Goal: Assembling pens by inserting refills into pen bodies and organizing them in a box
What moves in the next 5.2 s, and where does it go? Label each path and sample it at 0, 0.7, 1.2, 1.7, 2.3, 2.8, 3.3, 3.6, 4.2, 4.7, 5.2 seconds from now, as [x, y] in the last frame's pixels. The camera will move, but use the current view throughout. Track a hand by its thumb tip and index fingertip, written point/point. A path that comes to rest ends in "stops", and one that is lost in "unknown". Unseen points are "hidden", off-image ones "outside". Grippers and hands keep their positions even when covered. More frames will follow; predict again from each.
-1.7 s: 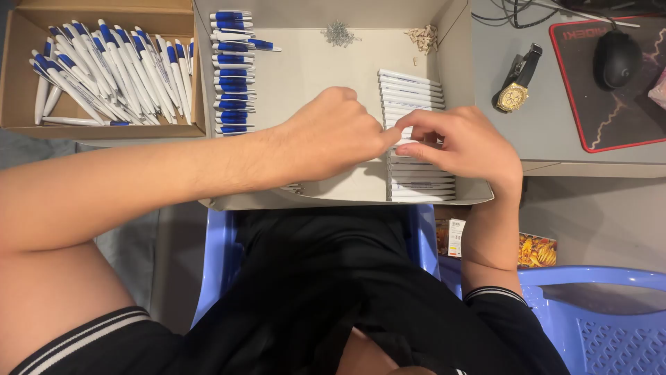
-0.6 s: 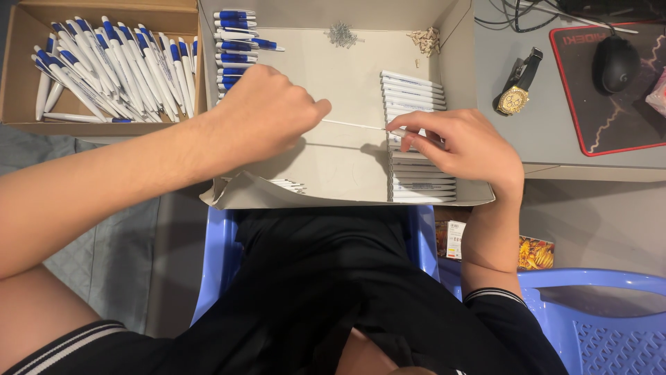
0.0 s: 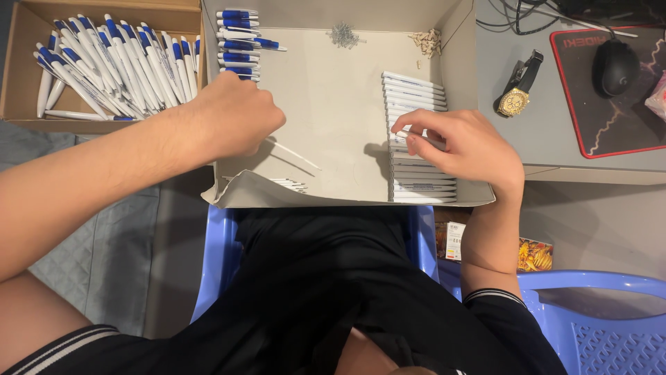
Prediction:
thin white ink refill: [285, 150] [266, 174] [272, 177] [272, 176] [275, 178] hidden hidden hidden hidden hidden hidden
white pen barrel: [425, 140] [427, 140] [426, 141] [425, 142] [422, 138] [422, 139] [419, 144] [420, 144] [414, 139] [413, 142] [410, 135]
left hand: [250, 128]/[253, 127] [238, 153]/[245, 152] [243, 156]/[249, 156] [247, 154]/[251, 158] [265, 159]/[268, 165] [360, 134]/[362, 126] [379, 150]/[377, 156] [380, 150]/[375, 157] [374, 146]/[372, 154] [370, 147]/[370, 156] [364, 147]/[368, 154]
right hand: [417, 138]/[395, 130] [413, 139]/[401, 131] [413, 139]/[400, 130] [415, 142]/[397, 129] [415, 137]/[393, 123] [411, 143]/[399, 126] [402, 146]/[395, 145] [403, 147]/[393, 145] [409, 146]/[398, 137] [408, 141]/[398, 141] [413, 142]/[401, 130]

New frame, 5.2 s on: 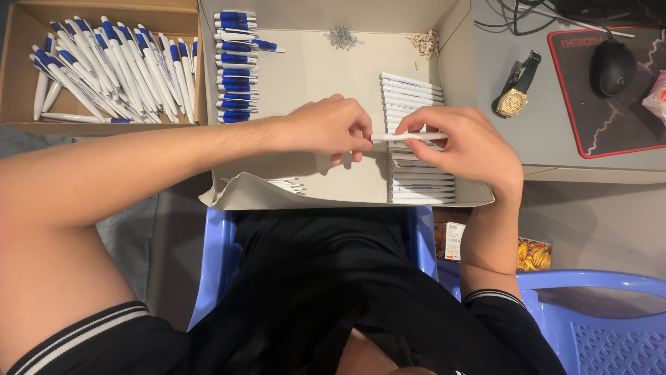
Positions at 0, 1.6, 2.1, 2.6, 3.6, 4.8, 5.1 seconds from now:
white pen barrel: [408, 136] [406, 138] [405, 139] [410, 131] [417, 146] [422, 149] [421, 152]
right hand: [411, 143]/[399, 131] [411, 142]/[399, 134] [412, 141]/[399, 133] [418, 132]/[402, 127] [413, 144]/[418, 145] [418, 153]/[424, 152] [416, 153]/[424, 151]

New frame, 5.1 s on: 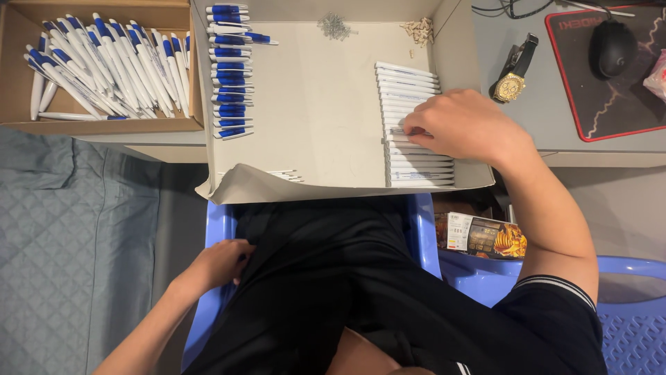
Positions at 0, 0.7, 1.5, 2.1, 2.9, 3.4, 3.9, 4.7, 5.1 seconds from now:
white and blue click pen: hidden hidden hidden hidden [149, 63] [171, 46] [206, 20] [348, 112] [359, 126]
left hand: [243, 261]/[251, 262] [178, 239]/[199, 236] [125, 56]/[143, 52] [129, 53]/[143, 52] [136, 55]/[135, 44] unknown
right hand: [413, 139]/[421, 138] [406, 119]/[409, 122] [399, 130]/[398, 134] [398, 130]/[399, 137] [397, 131]/[399, 137] [401, 131]/[398, 136] [399, 129]/[397, 135] [402, 126]/[407, 126] [409, 134]/[398, 132]

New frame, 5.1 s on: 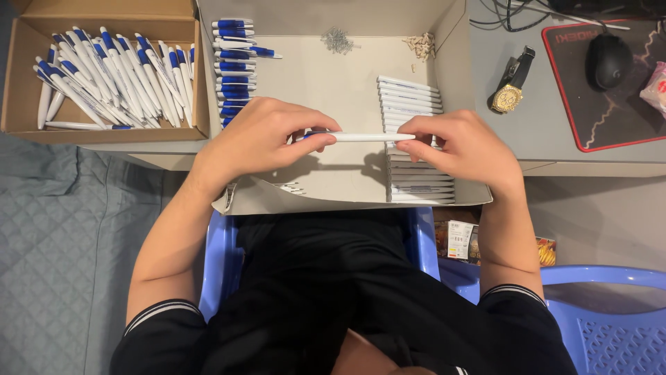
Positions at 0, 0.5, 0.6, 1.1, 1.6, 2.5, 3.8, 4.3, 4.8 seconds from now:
left hand: [329, 137]/[336, 136] [306, 152]/[320, 123] [300, 151]/[313, 127] [311, 145]/[315, 137] [314, 144]/[318, 135] [312, 141]/[323, 139] [313, 140]/[325, 146] [316, 143]/[324, 125] [313, 140]/[323, 130]
right hand: [408, 144]/[398, 143] [406, 133]/[413, 157] [405, 131]/[415, 160] [400, 130]/[415, 159] [405, 130]/[416, 159] [404, 130]/[418, 158] [406, 130]/[410, 150] stops

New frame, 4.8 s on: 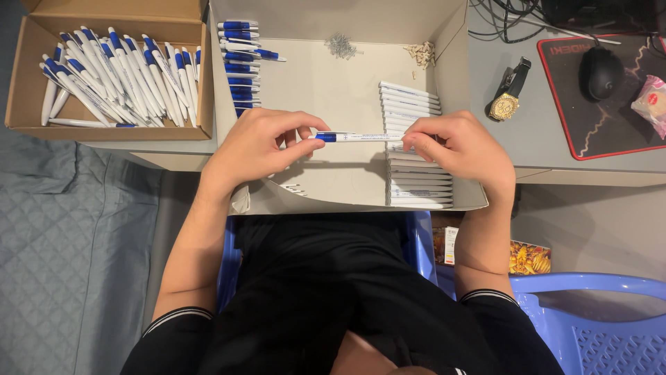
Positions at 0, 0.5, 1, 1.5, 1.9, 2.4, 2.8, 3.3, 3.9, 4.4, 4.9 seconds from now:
left hand: [317, 141]/[327, 131] [318, 142]/[326, 136] [318, 142]/[325, 138] [316, 140]/[325, 143] [315, 138]/[324, 146] [320, 150]/[327, 127] [317, 146]/[324, 135] [316, 145]/[324, 138] [316, 140]/[322, 143] [315, 138]/[321, 149] [322, 150]/[329, 129]
right hand: [405, 132]/[416, 154] [408, 137]/[401, 144] [407, 141]/[402, 140] [408, 145]/[408, 141] [407, 146]/[409, 142] [408, 132]/[416, 157] [408, 135]/[413, 156] [407, 139]/[413, 156] [406, 147]/[411, 148] [404, 148]/[409, 144] [406, 134]/[414, 156]

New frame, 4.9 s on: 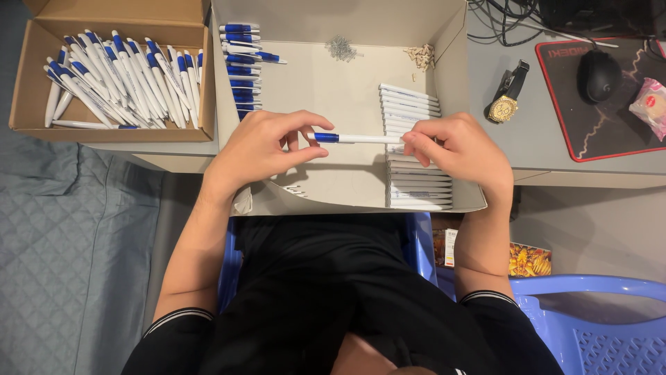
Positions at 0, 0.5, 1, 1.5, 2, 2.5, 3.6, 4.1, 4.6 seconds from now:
left hand: [323, 152]/[330, 130] [317, 147]/[326, 136] [317, 146]/[323, 141] [319, 144]/[325, 146] [323, 150]/[331, 127] [320, 149]/[324, 135] [318, 140]/[321, 150] [317, 138]/[318, 153] [322, 155]/[329, 136]
right hand: [406, 135]/[414, 157] [406, 140]/[410, 157] [406, 147]/[405, 147] [405, 150]/[403, 143] [407, 148]/[402, 143] [405, 137]/[407, 154] [409, 148]/[400, 141] [408, 148]/[400, 141] [410, 135]/[408, 152]

